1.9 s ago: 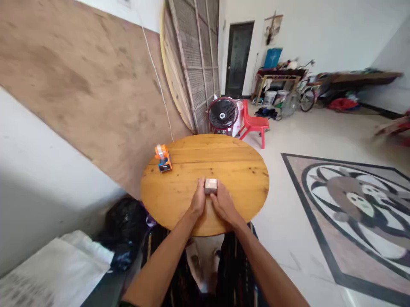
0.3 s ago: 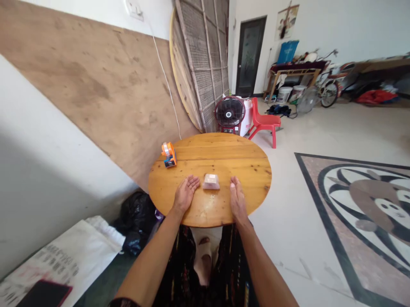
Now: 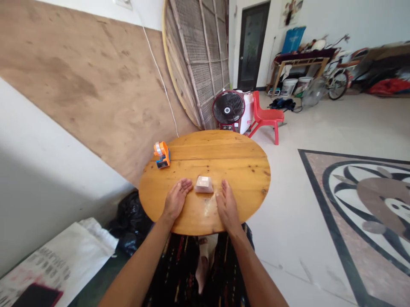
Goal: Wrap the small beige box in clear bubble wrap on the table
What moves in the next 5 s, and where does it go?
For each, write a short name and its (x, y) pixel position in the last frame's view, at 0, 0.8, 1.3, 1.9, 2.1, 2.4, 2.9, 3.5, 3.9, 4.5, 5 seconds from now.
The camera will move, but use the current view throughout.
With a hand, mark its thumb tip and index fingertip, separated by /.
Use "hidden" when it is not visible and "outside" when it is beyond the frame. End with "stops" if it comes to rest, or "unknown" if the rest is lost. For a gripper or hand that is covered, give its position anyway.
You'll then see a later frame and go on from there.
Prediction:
left hand: (181, 182)/(185, 180) (180, 171)/(191, 168) (192, 169)/(203, 166) (180, 169)/(192, 165) (183, 169)/(196, 166) (180, 169)/(189, 166) (192, 190)/(195, 172) (191, 188)/(197, 172) (191, 187)/(199, 177) (193, 175)/(198, 174) (194, 177)/(198, 176)
right hand: (218, 193)/(224, 179) (217, 177)/(218, 172) (205, 172)/(207, 168) (209, 170)/(209, 166) (203, 170)/(207, 166) (212, 169)/(213, 165) (203, 192)/(210, 175) (211, 189)/(212, 178) (207, 186)/(205, 182) (204, 190)/(208, 175) (204, 188)/(206, 175)

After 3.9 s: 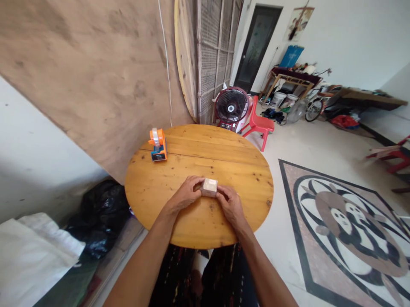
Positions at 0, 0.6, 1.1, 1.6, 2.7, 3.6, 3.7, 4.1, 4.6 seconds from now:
left hand: (198, 192)/(207, 181) (205, 180)/(207, 179) (206, 182)/(208, 180) (206, 182)/(208, 178) (199, 192)/(203, 189) (201, 188)/(208, 181) (201, 188)/(207, 181) (203, 182)/(205, 177) (205, 183)/(207, 181)
right hand: (218, 193)/(214, 188) (213, 197)/(218, 181) stops

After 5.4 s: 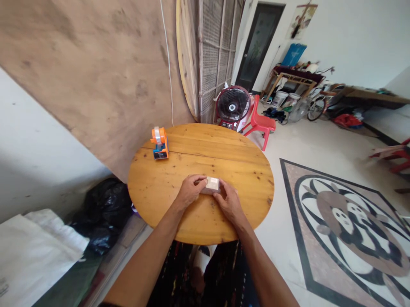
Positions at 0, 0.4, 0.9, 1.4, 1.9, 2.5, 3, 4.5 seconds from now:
left hand: (206, 181)/(207, 178) (206, 180)/(208, 178) (205, 180)/(207, 179) (203, 179)/(206, 177) (203, 180)/(206, 177) (211, 192)/(211, 176) (210, 191)/(212, 174) (210, 193)/(210, 167)
right hand: (216, 193)/(218, 180) (222, 195)/(223, 185) (220, 193)/(218, 190) (215, 183)/(214, 179) (213, 178)/(213, 180) (215, 176)/(213, 178) (216, 175)/(213, 178) (217, 170)/(216, 174)

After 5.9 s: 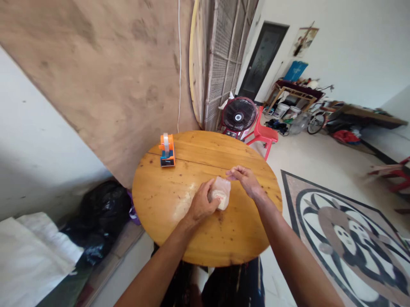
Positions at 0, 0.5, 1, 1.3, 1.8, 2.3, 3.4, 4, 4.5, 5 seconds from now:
small beige box: (219, 199) (221, 197) (224, 199) (227, 203) (224, 201) stops
clear bubble wrap sheet: (220, 193) (222, 192) (222, 194) (224, 195) (219, 198) (221, 197) (223, 198) (224, 198) stops
left hand: (217, 199)/(216, 180) (216, 199)/(219, 190) (218, 201)/(220, 196) (216, 210)/(221, 203) (214, 186)/(213, 180) (223, 179)/(221, 171) (233, 189)/(221, 165) (219, 181)/(220, 166) (222, 179)/(215, 180) (222, 193)/(214, 192)
right hand: (230, 170)/(230, 173) (229, 170)/(230, 175) (231, 171)/(230, 176) (232, 169)/(231, 173) (233, 168)/(232, 172) (232, 166)/(230, 170) (239, 173)/(243, 181) (238, 185)/(238, 191) (243, 184)/(241, 190) (242, 184)/(240, 190)

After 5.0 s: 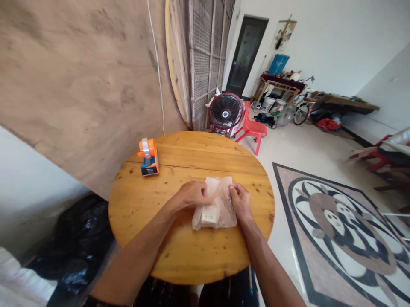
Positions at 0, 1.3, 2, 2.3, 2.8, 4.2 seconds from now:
small beige box: (209, 217) (209, 217) (209, 217) (209, 217) (209, 217) (208, 207)
clear bubble wrap sheet: (217, 204) (212, 195) (208, 197) (207, 194) (209, 195) (212, 211)
left hand: (211, 199)/(202, 198) (193, 178)/(191, 183) (189, 178)/(189, 179) (190, 179)/(187, 177) (202, 183)/(201, 187) (211, 193)/(218, 185)
right hand: (231, 186)/(230, 192) (236, 184)/(233, 188) (235, 183)/(233, 184) stops

